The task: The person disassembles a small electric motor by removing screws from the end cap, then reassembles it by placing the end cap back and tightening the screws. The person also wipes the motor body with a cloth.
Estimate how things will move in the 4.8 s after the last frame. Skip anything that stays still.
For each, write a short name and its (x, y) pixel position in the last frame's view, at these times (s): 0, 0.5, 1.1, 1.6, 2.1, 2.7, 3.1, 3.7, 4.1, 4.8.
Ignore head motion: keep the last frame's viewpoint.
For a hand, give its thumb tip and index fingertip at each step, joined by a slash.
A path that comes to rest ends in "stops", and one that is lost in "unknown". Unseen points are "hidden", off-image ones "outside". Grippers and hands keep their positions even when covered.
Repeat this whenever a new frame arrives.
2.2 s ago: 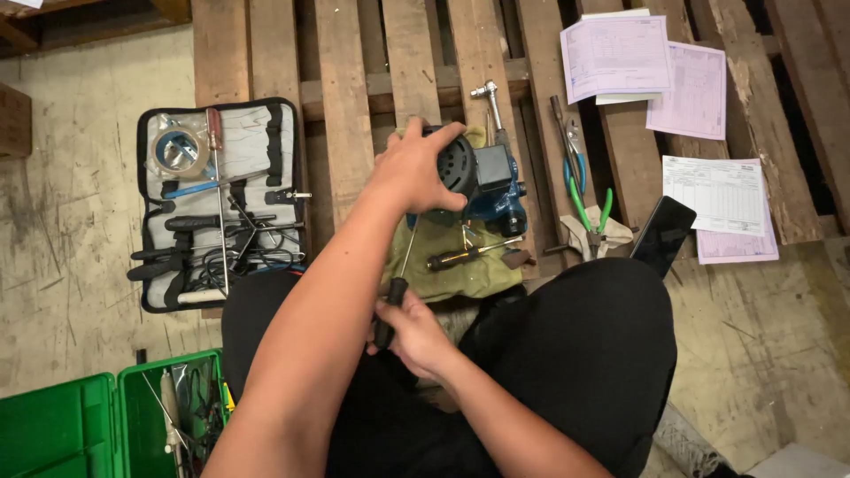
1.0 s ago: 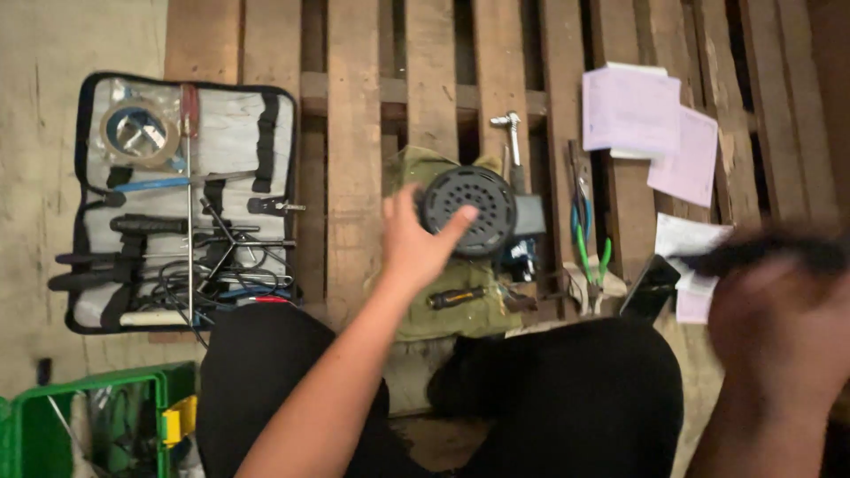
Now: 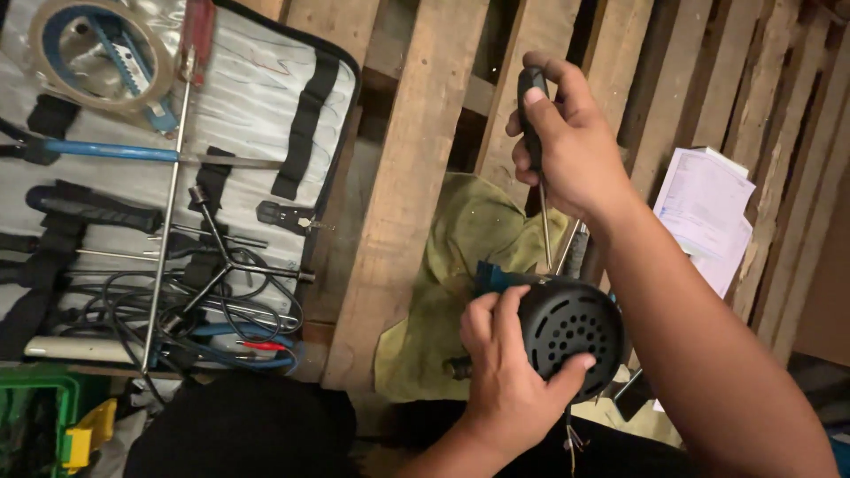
black-handled screwdriver: (537, 153) (539, 164) (540, 165) (537, 167) (526, 168) (546, 163) (540, 160) (522, 161) stops
blue electric pump motor: (531, 305) (534, 305) (534, 305) (534, 305) (533, 304) (530, 301) (528, 300) (524, 298) (524, 297) (546, 316)
left hand: (585, 359)/(528, 288) (592, 361)/(532, 291) (591, 362)/(532, 291) (593, 361)/(533, 289) (594, 359)/(545, 281) (589, 358)/(534, 283) (587, 358)/(534, 280) (585, 355)/(533, 280) (581, 352)/(532, 277) (578, 330)/(533, 279)
right hand: (534, 96)/(528, 58) (537, 107)/(532, 71) (533, 111)/(534, 72) (516, 124)/(531, 76) (505, 125)/(510, 78) (535, 104)/(546, 67) (530, 105)/(539, 66) (521, 84)/(497, 69) (528, 74)/(490, 96) (534, 81)/(507, 100)

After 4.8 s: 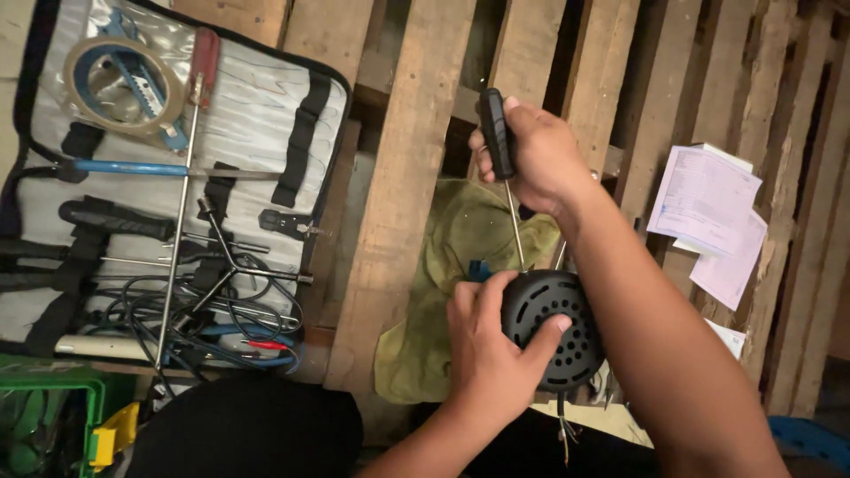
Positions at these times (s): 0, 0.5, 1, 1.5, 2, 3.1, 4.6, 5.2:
black-handled screwdriver: (503, 169) (730, 215) (596, 321) (580, 287) (572, 277) (609, 316) (425, 404) (426, 406)
black perforated motor end cap: (552, 331) (553, 333) (541, 321) (530, 307) (531, 305) (550, 318) stops
blue electric pump motor: (531, 312) (575, 343) (546, 343) (530, 333) (526, 329) (538, 334) (559, 355) (559, 355)
left hand: (561, 324)/(518, 278) (549, 324)/(517, 280) (548, 396)/(510, 264) (529, 368)/(503, 261) (537, 365)/(508, 249) (541, 296)/(527, 236) (465, 361)/(470, 334) (471, 362)/(476, 328)
right hand: (512, 100)/(489, 118) (787, 140)/(745, 137) (571, 324)/(567, 316) (561, 283)/(550, 288) (556, 279)/(548, 288) (597, 313)/(586, 308) (412, 433)/(401, 415) (416, 435)/(402, 417)

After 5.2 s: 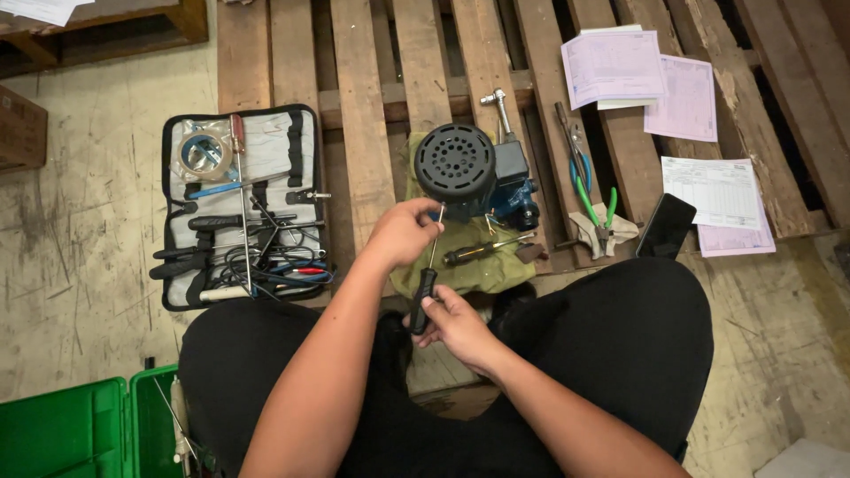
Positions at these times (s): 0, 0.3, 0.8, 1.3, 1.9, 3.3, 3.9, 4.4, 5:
black-handled screwdriver: (428, 279) (427, 277) (427, 277) (425, 277) (419, 281) (419, 327) (564, 221) (558, 129) (450, 77)
black perforated motor end cap: (454, 162) (454, 162) (454, 162) (454, 162) (454, 162) (367, 113) (315, 100) (380, 228) (343, 230)
left hand: (438, 231)/(439, 215) (439, 230)/(439, 215) (440, 228)/(438, 215) (436, 227)/(437, 228) (439, 216)/(420, 226) (289, 118)/(385, 65) (260, 108)/(318, 57) (418, 265)/(372, 200) (440, 229)/(393, 144)
right hand: (428, 300)/(419, 297) (426, 296)/(415, 297) (424, 299)/(424, 298) (415, 298)/(420, 298) (413, 299)/(415, 295) (433, 341)/(429, 332) (546, 218)/(548, 207) (534, 124)/(536, 109) (428, 56)/(435, 38)

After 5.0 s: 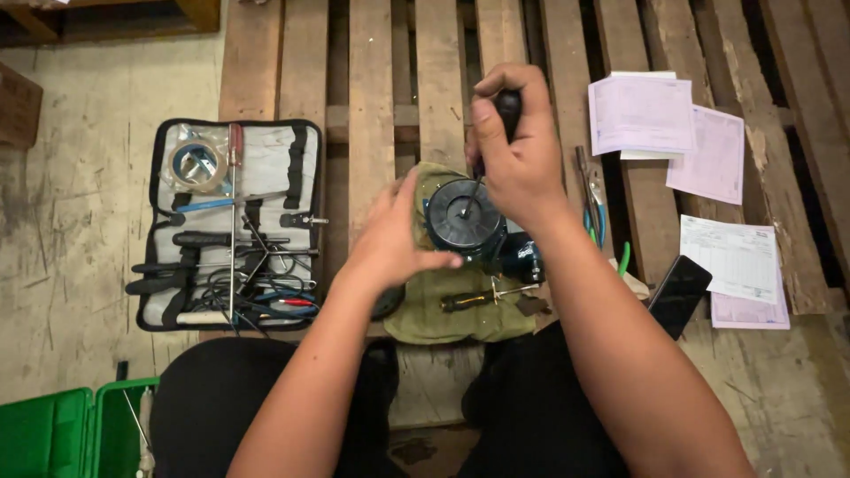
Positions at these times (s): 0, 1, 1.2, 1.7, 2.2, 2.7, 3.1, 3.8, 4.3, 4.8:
black-handled screwdriver: (498, 133) (476, 131) (475, 132) (457, 146) (446, 145) (458, 162) (456, 161) (461, 168) (457, 177) (454, 168)
left hand: (453, 267)/(412, 168) (489, 251)/(458, 172) (489, 252)/(458, 172) (488, 250)/(457, 173) (482, 254)/(457, 172) (464, 222)/(462, 189) (461, 200)/(458, 197) (468, 200)/(459, 193) (460, 210)/(457, 208) (463, 213)/(459, 204)
right hand: (475, 105)/(487, 86) (455, 110)/(467, 96) (453, 110)/(465, 98) (433, 135)/(435, 125) (420, 144)/(449, 124) (483, 106)/(447, 142) (463, 123)/(440, 140) (453, 199)/(462, 184) (457, 206)/(455, 196) (460, 195)/(453, 186)

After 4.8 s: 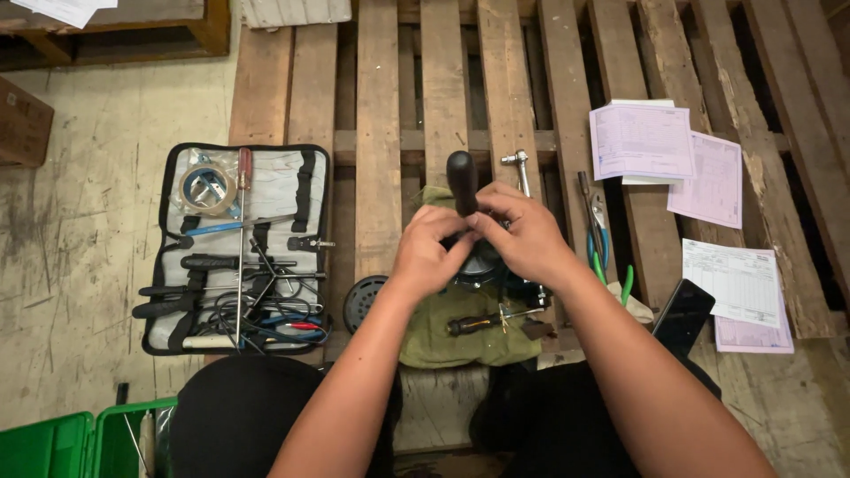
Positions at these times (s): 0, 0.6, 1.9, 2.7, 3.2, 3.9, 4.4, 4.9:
black-handled screwdriver: (465, 195) (455, 203) (460, 209) (474, 204) (465, 188) (464, 191) (525, 138) (505, 183)
black plastic fan disc: (477, 256) (477, 256) (477, 256) (477, 256) (477, 256) (477, 256) (477, 256) (470, 237)
left hand: (475, 238)/(470, 230) (484, 241)/(470, 239) (492, 286)/(478, 217) (492, 285)/(470, 222) (474, 242)/(474, 221) (471, 245)/(469, 233) (445, 218)/(438, 215) (432, 212)/(427, 218)
right hand: (472, 221)/(464, 213) (468, 227)/(460, 220) (463, 233)/(466, 226) (459, 226)/(465, 228) (475, 218)/(462, 216) (470, 219)/(463, 213) (539, 184)/(524, 186) (497, 222)/(510, 229)

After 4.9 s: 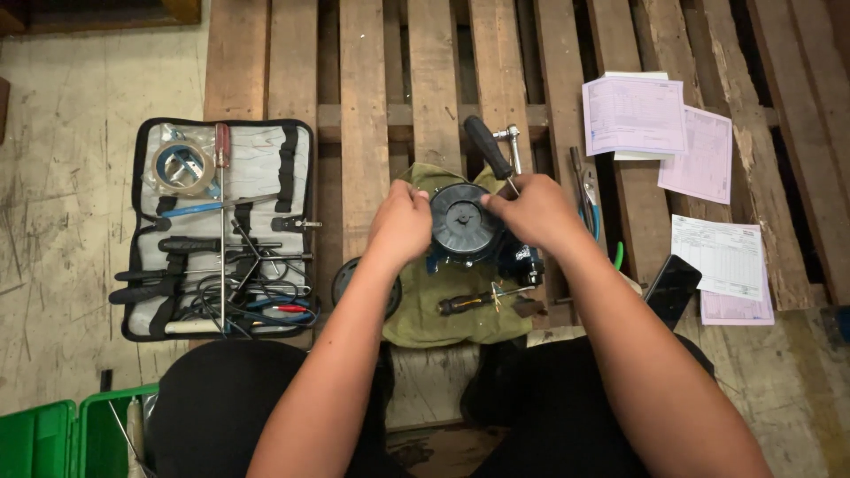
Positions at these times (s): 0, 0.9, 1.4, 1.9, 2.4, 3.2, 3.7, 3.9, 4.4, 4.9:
black-handled screwdriver: (498, 162) (511, 110) hidden hidden hidden (798, 443) (596, 312) (619, 313) (630, 323) (628, 322)
black plastic fan disc: (464, 219) (463, 194) (412, 195) (377, 259) (392, 288) (479, 385) (529, 382) (539, 351) (554, 352) (550, 350)
left hand: (422, 192)/(416, 199) (418, 163)/(421, 163) (358, 157)/(368, 155) (313, 204)/(322, 211) (329, 221)/(334, 226) (390, 271)/(399, 258) (477, 299)/(472, 286) (457, 293)/(454, 280) (449, 301)/(456, 287) (451, 303)/(448, 288)
right hand: (490, 202)/(503, 209) (507, 133)/(504, 164) outside/(802, 374) (737, 335)/(712, 339) outside (669, 426)/(638, 386) (538, 323)/(524, 309) (555, 318)/(545, 310) (568, 317)/(557, 307) (565, 316)/(554, 306)

